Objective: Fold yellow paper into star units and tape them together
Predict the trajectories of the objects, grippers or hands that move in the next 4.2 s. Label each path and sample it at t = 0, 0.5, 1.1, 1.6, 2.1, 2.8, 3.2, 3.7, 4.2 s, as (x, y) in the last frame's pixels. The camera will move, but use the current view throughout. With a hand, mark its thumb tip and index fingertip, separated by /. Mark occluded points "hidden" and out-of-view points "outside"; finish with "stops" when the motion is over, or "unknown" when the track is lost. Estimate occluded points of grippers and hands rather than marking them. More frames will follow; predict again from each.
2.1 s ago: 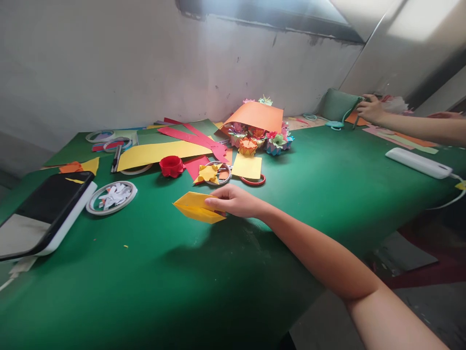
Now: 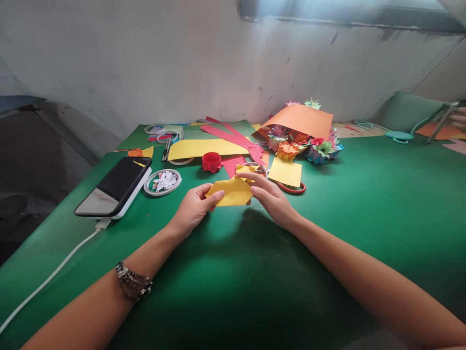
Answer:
folded yellow paper: (231, 193) (232, 204) (233, 213) (233, 213) (232, 217) (227, 211) (233, 197) (227, 192) (226, 197)
left hand: (230, 192)/(225, 197) (231, 197)/(228, 196) (239, 211)/(238, 203) (238, 210)/(233, 214) (239, 214)/(233, 217) (241, 211)/(234, 210) (240, 202)/(237, 208) (232, 193)/(231, 196) (234, 195)/(233, 198)
right hand: (249, 188)/(235, 178) (247, 203)/(232, 202) (236, 207)/(238, 209) (236, 204)/(240, 210) (232, 208)/(242, 212) (233, 204)/(233, 197) (242, 193)/(244, 191) (243, 200)/(229, 203) (239, 202)/(245, 198)

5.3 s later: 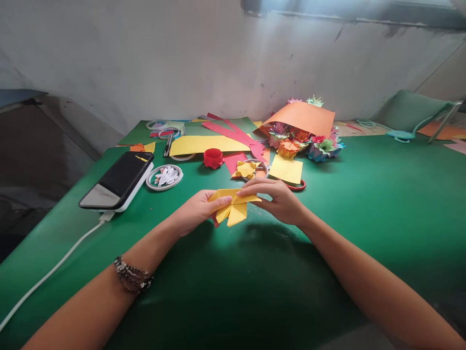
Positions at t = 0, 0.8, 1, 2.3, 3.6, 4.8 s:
left hand: (239, 198)/(232, 213) (242, 207)/(235, 213) (242, 206)/(233, 215) (238, 190)/(229, 205) (248, 204)/(244, 201) (248, 201)/(239, 204)
right hand: (247, 201)/(236, 201) (240, 195)/(241, 194) (236, 200)/(239, 201) (235, 196)/(245, 207) (242, 189)/(240, 193) (236, 192)/(244, 201)

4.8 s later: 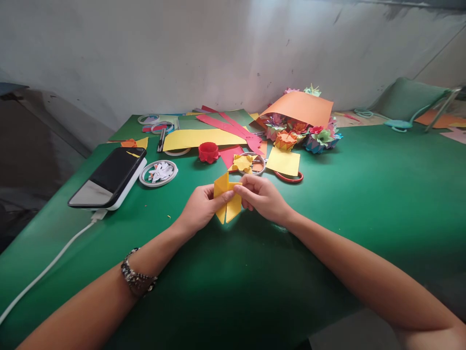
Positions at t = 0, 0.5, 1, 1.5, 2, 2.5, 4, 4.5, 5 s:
folded yellow paper: (227, 199) (228, 199) (231, 205) (236, 215) (237, 212) (236, 211) (230, 202) (235, 214) (234, 213)
left hand: (244, 194)/(236, 198) (244, 195)/(238, 200) (243, 203)/(238, 204) (243, 217)/(240, 217) (245, 210)/(243, 212) (242, 209)/(238, 212) (233, 188)/(228, 195) (236, 192)/(228, 205) (229, 188)/(211, 208)
right hand: (232, 186)/(241, 195) (230, 194)/(243, 203) (236, 192)/(238, 188) (233, 193)/(236, 200) (240, 190)/(240, 195) (240, 187)/(239, 195) (232, 193)/(236, 203) (234, 194)/(243, 208) (235, 192)/(240, 205)

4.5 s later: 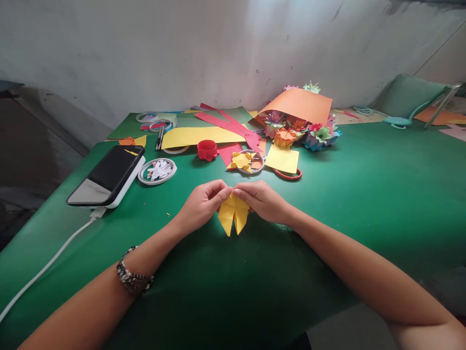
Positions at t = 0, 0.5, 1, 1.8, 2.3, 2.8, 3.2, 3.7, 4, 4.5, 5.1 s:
folded yellow paper: (233, 211) (232, 210) (236, 209) (225, 191) (227, 194) (230, 198) (234, 208) (224, 192) (220, 190) (221, 192) (219, 184)
left hand: (234, 189)/(226, 202) (227, 185)/(210, 205) (239, 193)/(227, 206) (235, 184)/(227, 199) (234, 183)/(232, 197) (231, 189)/(234, 201) (244, 204)/(240, 202) (227, 181)/(218, 194) (223, 179)/(216, 192) (227, 181)/(219, 195) (224, 172)/(221, 180)
right hand: (233, 191)/(241, 205) (233, 189)/(239, 202) (234, 187)/(239, 198) (239, 197)/(228, 177) (235, 187)/(229, 179) (234, 188)/(231, 180) (235, 191)/(228, 192) (237, 179)/(226, 184) (240, 187)/(223, 184) (226, 203)/(223, 191) (234, 187)/(232, 180)

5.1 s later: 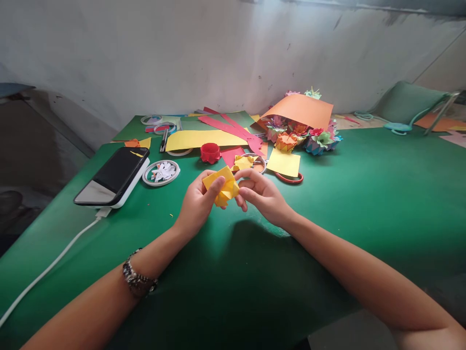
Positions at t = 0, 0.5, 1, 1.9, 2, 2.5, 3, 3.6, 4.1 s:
folded yellow paper: (222, 187) (222, 185) (223, 184) (234, 182) (234, 182) (231, 197) (230, 197) (233, 214) (224, 198)
left hand: (227, 175)/(224, 183) (240, 193)/(223, 171) (229, 177)/(227, 178) (240, 193)/(241, 192) (236, 188)/(239, 188) (240, 186)/(240, 198) (241, 186)/(237, 196) (240, 199)/(240, 194) (232, 192)/(228, 182)
right hand: (237, 189)/(235, 183) (235, 196)/(233, 183) (236, 186)/(234, 182) (243, 177)/(249, 171) (244, 179)/(244, 178) (245, 179)/(237, 179) (240, 179)/(237, 187) (236, 186)/(235, 188) (230, 187)/(231, 194)

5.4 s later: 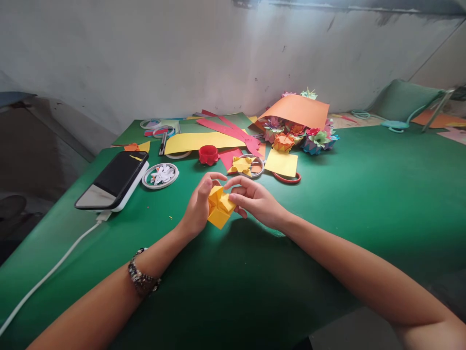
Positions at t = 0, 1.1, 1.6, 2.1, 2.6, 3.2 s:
folded yellow paper: (221, 206) (224, 201) (220, 191) (231, 207) stops
left hand: (213, 174)/(226, 182) (236, 189)/(225, 198) (225, 179)/(222, 186) (236, 199)/(230, 195) (235, 200)/(223, 210) (231, 192)/(220, 207)
right hand: (227, 196)/(225, 192) (229, 194)/(236, 205) (228, 191)/(230, 191) (234, 193)/(231, 200) (233, 194)/(232, 202) (234, 191)/(232, 198)

